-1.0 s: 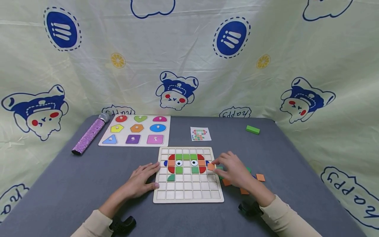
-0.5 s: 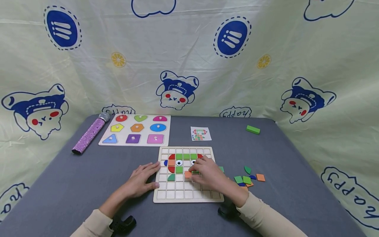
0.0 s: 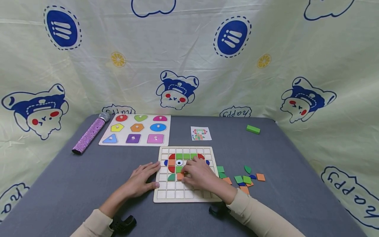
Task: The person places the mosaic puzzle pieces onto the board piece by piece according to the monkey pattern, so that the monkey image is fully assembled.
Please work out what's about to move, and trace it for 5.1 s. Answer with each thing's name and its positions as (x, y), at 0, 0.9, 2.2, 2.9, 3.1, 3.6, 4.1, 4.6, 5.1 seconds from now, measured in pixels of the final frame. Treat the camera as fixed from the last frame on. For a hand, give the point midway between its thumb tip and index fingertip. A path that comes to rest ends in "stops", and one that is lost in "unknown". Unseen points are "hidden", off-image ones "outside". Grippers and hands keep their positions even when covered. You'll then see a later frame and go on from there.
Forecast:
orange square tile: (227, 180) (227, 180) (227, 180) (226, 181) (227, 181) (212, 179) (194, 178) (188, 177) (187, 177)
right hand: (189, 176) (190, 175) (237, 174) (234, 181) (234, 180) (220, 179) (203, 177) (197, 176) (197, 176)

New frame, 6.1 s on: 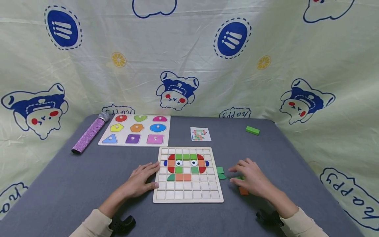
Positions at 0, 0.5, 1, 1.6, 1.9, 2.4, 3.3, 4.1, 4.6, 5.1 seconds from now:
light green square tile: (246, 180) (245, 180) (246, 180) (238, 178) (223, 176) (194, 179) (170, 185) stops
right hand: (235, 175) (250, 180) (252, 181) (245, 179) (230, 176) (202, 179) (179, 184) (183, 183) (208, 176) (229, 174)

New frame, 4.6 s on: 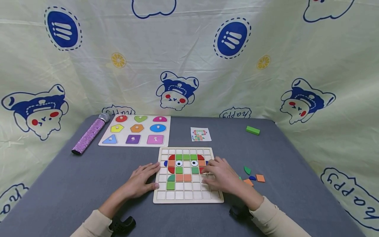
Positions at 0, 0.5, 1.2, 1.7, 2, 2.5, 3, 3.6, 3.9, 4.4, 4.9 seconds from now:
green square tile: (220, 170) (220, 170) (220, 170) (222, 169) (217, 172) (196, 183) (181, 186) stops
right hand: (209, 177) (229, 174) (228, 170) (230, 169) (225, 173) (206, 183) (191, 184) (188, 185) (189, 184) (207, 181) (238, 180)

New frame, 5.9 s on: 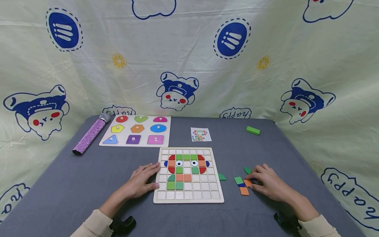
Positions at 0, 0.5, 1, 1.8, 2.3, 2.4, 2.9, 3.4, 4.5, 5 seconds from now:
orange square tile: (248, 183) (240, 180) (217, 182) (191, 186) stops
right hand: (253, 182) (246, 180) (223, 182) (198, 185) (195, 184) (195, 184) (196, 184) (209, 180) (260, 176) (259, 173)

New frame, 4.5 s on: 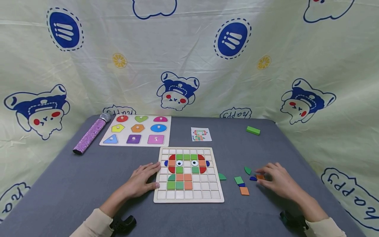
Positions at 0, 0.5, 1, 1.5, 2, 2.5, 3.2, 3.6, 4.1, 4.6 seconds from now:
green quarter-circle tile: (248, 170) (248, 170) (248, 170) (248, 171) (246, 171) (243, 170) (233, 172) (208, 181) (197, 185) (196, 185)
right hand: (261, 176) (259, 173) (254, 168) (253, 169) (253, 170) (249, 169) (237, 171) (214, 181) (203, 184) (202, 184)

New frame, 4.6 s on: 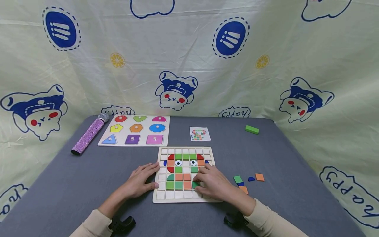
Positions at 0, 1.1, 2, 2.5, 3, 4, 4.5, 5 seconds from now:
orange square tile: (243, 189) (243, 190) (242, 190) (222, 182) (190, 183) (170, 194) stops
right hand: (201, 184) (247, 184) (250, 190) (230, 183) (200, 183) (179, 193) (180, 193) (204, 185)

